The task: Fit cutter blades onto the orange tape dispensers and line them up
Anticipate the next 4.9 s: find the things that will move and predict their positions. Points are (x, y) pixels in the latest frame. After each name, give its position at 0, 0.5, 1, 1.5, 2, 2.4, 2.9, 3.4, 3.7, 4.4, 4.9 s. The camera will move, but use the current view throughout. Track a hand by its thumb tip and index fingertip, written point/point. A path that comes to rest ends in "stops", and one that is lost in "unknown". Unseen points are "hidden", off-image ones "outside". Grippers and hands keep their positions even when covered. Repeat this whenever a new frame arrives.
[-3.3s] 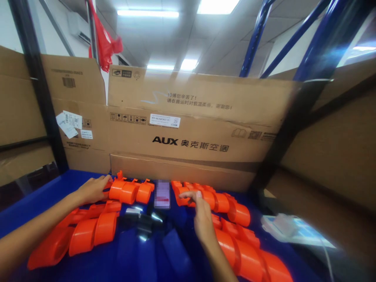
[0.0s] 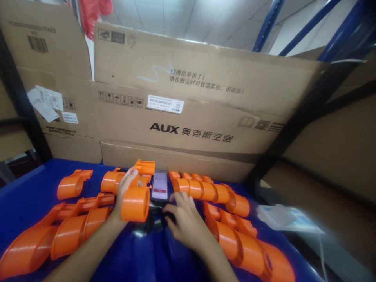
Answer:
orange tape dispenser: hidden (138, 199) (139, 200) (138, 200) (138, 200) (138, 200) (139, 201) (151, 214) (157, 222) (158, 223) (162, 228)
right hand: (169, 215)/(165, 211) (165, 226)/(162, 224) (165, 225)/(162, 221) (165, 232)/(161, 224) (170, 230)/(162, 221) (164, 224)/(163, 223) (170, 216)/(169, 216) (186, 188)/(187, 177) (188, 186)/(186, 181) (188, 187)/(186, 183) (184, 189)/(181, 184)

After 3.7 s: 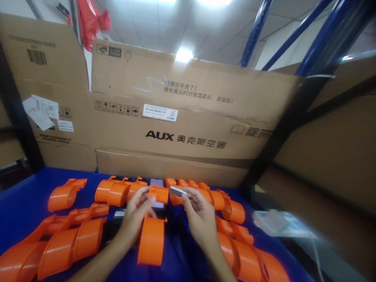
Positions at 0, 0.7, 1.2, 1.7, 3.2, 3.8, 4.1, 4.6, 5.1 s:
orange tape dispenser: (152, 233) (153, 234) (158, 239) (158, 235) (156, 233) (159, 242) (160, 245) (158, 241) (152, 240)
metal cutter blade: (178, 192) (178, 194) (175, 194) (170, 190) hidden hidden hidden hidden hidden
black roller piece: hidden hidden hidden hidden hidden (172, 198) (167, 198) (160, 194) (158, 194)
left hand: (155, 195)/(151, 187) (156, 195)/(155, 188) (160, 200)/(157, 191) (158, 199)/(155, 190) (156, 197)/(152, 187) (160, 204)/(156, 191) (161, 206)/(157, 191) (161, 202)/(156, 189) (159, 201)/(156, 190)
right hand: (182, 194)/(182, 189) (183, 195)/(181, 190) (179, 196)/(177, 192) (181, 195)/(178, 190) (181, 223)/(186, 221) (177, 206)/(173, 193) (175, 206)/(172, 195) (181, 202)/(177, 188) (178, 216)/(172, 214)

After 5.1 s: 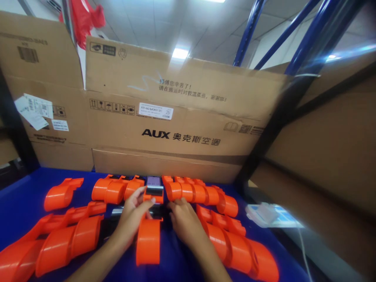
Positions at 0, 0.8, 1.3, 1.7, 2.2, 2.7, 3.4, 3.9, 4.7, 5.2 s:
orange tape dispenser: (149, 234) (149, 236) (150, 238) (151, 237) (151, 236) (150, 235) (154, 248) (144, 244) (147, 242) (150, 246)
blue plastic guard: hidden hidden (171, 196) (161, 210) (157, 209) (156, 209) (159, 205) (152, 196) (144, 196) (152, 200)
left hand: (155, 197)/(152, 187) (156, 197)/(152, 187) (157, 197)/(153, 189) (156, 197)/(151, 189) (154, 196)/(151, 187) (154, 194)/(152, 188) (166, 208)/(167, 195) (153, 193)/(161, 191) (143, 192)/(152, 185) (150, 198)/(156, 187)
right hand: (175, 211)/(168, 210) (176, 195)/(178, 196) (173, 197)/(177, 193) (168, 201)/(171, 205) (167, 203)/(165, 199) (166, 205)/(161, 195) (168, 199)/(167, 195) (179, 191)/(169, 194) (174, 202)/(177, 211) (181, 189)/(178, 203)

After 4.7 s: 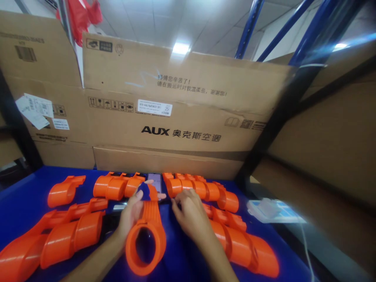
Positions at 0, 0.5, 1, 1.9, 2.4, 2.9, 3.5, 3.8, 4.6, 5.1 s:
orange tape dispenser: (147, 237) (150, 240) (149, 228) (163, 206) (165, 208) (167, 208) (157, 189) (157, 188) (173, 189) (160, 188)
black roller piece: hidden hidden hidden hidden hidden hidden hidden hidden (186, 156) (180, 165)
blue plastic guard: (145, 192) (152, 196) (143, 188) (156, 189) (158, 190) (159, 191) (161, 196) (161, 197) (190, 172) (179, 177)
left hand: (143, 188)/(152, 182) (150, 194)/(156, 184) (141, 187)/(149, 178) (149, 192)/(144, 180) (149, 191)/(146, 181) (150, 191)/(148, 179) (150, 191)/(146, 177) (152, 191)/(146, 180) (166, 210)/(164, 186) (161, 202)/(160, 188)
right hand: (174, 198)/(177, 207) (180, 185)/(178, 199) (168, 193)/(163, 180) (169, 195)/(167, 182) (169, 196)/(167, 184) (169, 194)/(167, 182) (166, 205)/(164, 185) (166, 204)/(164, 184) unknown

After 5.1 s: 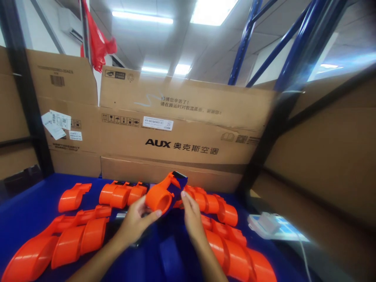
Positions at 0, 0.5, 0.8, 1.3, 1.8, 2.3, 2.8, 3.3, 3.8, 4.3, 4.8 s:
orange tape dispenser: (160, 197) (91, 173) (91, 182) (92, 193) stops
orange tape dispenser: (72, 198) (72, 198) (72, 198) (72, 198) (72, 181) (159, 215) (153, 226) (139, 211) (141, 211) (143, 215) (136, 205)
blue plastic guard: (178, 187) (109, 166) hidden hidden hidden hidden hidden hidden hidden hidden hidden
left hand: (161, 210)/(160, 197) (97, 177)/(92, 177) (97, 182)/(91, 182) (90, 181)/(86, 178) (83, 176)/(75, 176) (165, 225)/(169, 203) (164, 204)/(167, 205) (143, 187)/(145, 192) (145, 188)/(146, 187) (146, 190)/(144, 186) (139, 183)/(138, 182)
right hand: (182, 192)/(176, 192) (181, 193)/(174, 193) (181, 193)/(174, 192) (179, 195)/(173, 196) (179, 195)/(173, 196) (179, 193)/(174, 195) (176, 195)/(168, 200) (153, 237)/(150, 232) (163, 217)/(163, 215) (165, 218)/(162, 215) (154, 236)/(150, 238)

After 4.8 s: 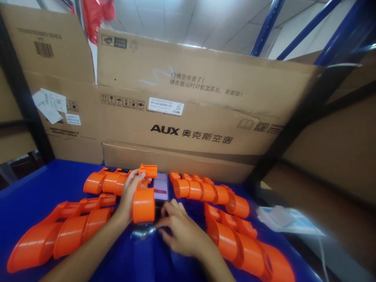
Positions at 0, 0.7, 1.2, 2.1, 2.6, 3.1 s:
orange tape dispenser: (145, 200) (148, 206) (152, 213) (152, 211) (155, 217) (161, 222)
metal cutter blade: hidden hidden (177, 191) (171, 207) (180, 186) (183, 184)
left hand: (145, 173)/(144, 172) (150, 177)/(148, 175) (155, 182)/(153, 178) (153, 180)/(151, 176) (159, 184)/(155, 179) (161, 188)/(160, 183)
right hand: (162, 228)/(157, 229) (163, 219)/(160, 223) (182, 193)/(180, 196) (169, 206)/(170, 211) (186, 187)/(185, 188) (189, 187)/(189, 185)

